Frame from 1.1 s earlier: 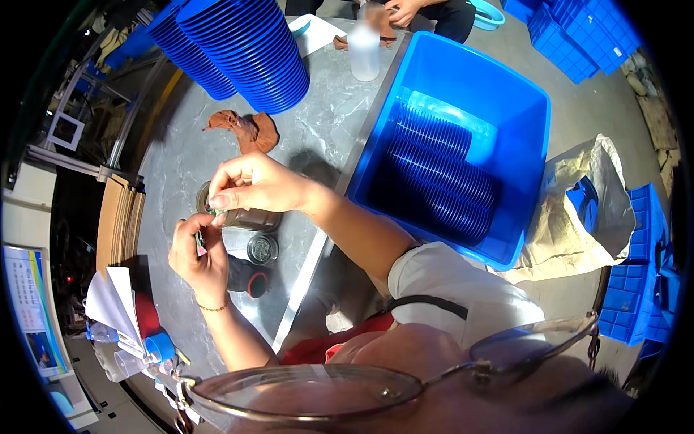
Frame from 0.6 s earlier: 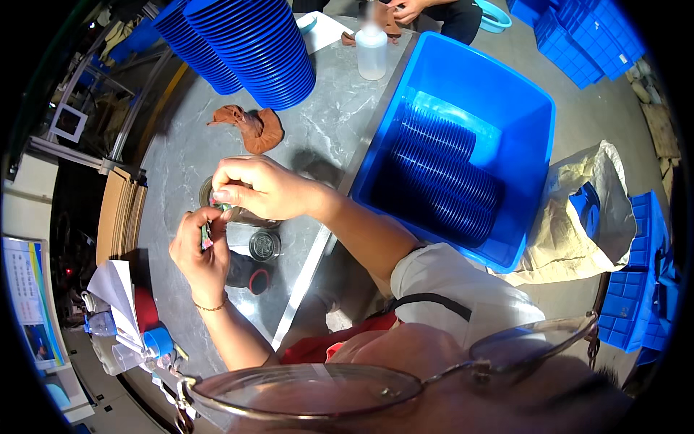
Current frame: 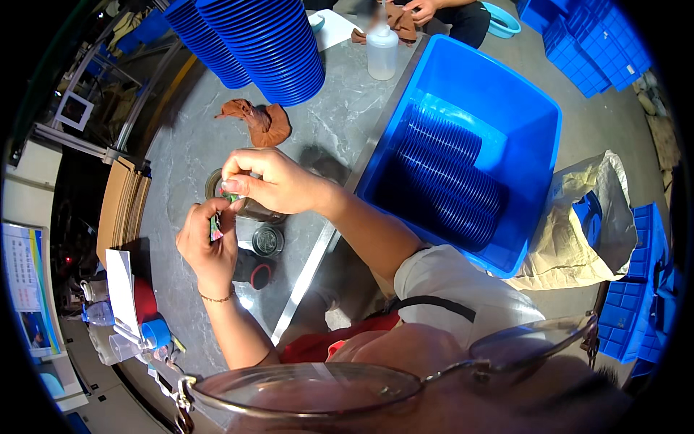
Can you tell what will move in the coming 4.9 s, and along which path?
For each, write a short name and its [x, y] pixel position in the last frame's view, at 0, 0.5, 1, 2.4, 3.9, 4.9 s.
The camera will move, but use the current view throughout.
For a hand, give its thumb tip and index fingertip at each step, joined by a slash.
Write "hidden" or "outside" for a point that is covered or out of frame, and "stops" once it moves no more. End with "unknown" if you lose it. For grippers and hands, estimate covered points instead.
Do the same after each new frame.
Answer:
white, green and black stick sachet: [229, 199] [221, 174] [236, 153] [217, 181] [214, 192] [214, 182]
crumpled dark wrapper: [214, 228] [186, 215] [190, 200] [208, 195] [208, 204] hidden
left hand: [232, 203]/[222, 202] [206, 190]/[201, 196] [208, 183]/[209, 187] [222, 185]/[215, 181] [219, 190]/[215, 188] [215, 193]/[215, 180]
right hand: [228, 186]/[232, 187] [229, 180]/[228, 167] [243, 145]/[242, 138] [229, 178]/[224, 172] [223, 188]/[218, 178] [227, 183]/[222, 173]

